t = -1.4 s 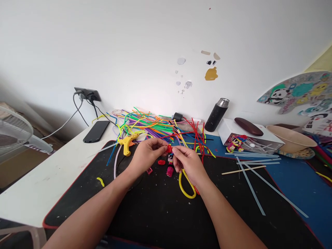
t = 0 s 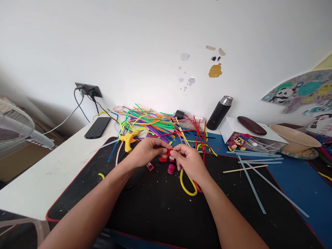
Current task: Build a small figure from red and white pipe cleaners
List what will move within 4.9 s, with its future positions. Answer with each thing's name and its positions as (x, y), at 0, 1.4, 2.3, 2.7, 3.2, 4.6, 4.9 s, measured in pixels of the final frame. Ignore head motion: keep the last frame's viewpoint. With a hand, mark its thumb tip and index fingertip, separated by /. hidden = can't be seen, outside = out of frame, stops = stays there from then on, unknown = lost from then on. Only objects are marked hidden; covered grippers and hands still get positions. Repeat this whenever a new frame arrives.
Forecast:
red pipe cleaner piece: (169, 152) (172, 150) (171, 153) (171, 154) (173, 152) (173, 145) (173, 146)
left hand: (170, 151)/(171, 150) (175, 148)/(171, 151) (176, 152)/(172, 152) (177, 151)/(172, 152) (175, 150)/(171, 149) (176, 145)/(170, 145) (176, 148)/(171, 148)

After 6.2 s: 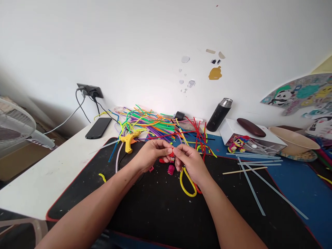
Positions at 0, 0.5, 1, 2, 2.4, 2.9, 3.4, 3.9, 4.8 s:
red pipe cleaner piece: (172, 151) (172, 146) (173, 146) stops
left hand: (177, 150)/(173, 151) (175, 147)/(173, 142) (175, 146)/(171, 145) (176, 145)/(169, 145) (178, 148)/(176, 143) (175, 150)/(178, 147) stops
right hand: (173, 148)/(176, 156) (177, 144)/(176, 152) (176, 146)/(175, 151) (175, 146)/(174, 147) (178, 144)/(177, 149) (178, 145)/(177, 152) stops

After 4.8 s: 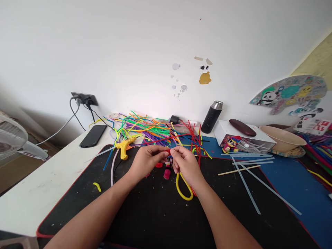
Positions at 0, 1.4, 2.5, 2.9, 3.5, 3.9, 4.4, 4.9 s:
left hand: (170, 153)/(170, 152) (167, 150)/(164, 151) (169, 152)/(164, 152) (170, 155)/(164, 152) (170, 155)/(165, 152) (168, 151)/(163, 150) (169, 152)/(167, 151) (166, 154)/(166, 157)
right hand: (170, 149)/(170, 156) (166, 155)/(165, 153) (167, 153)/(168, 153) stops

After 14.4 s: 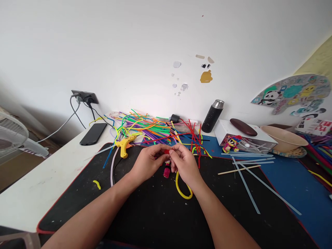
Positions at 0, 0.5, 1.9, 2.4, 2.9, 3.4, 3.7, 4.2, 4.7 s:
left hand: (170, 156)/(173, 152) (168, 154)/(169, 152) (172, 152)/(169, 151) (167, 148)/(167, 150) (166, 145)/(167, 150) (166, 147)/(167, 151) (165, 148)/(168, 145) stops

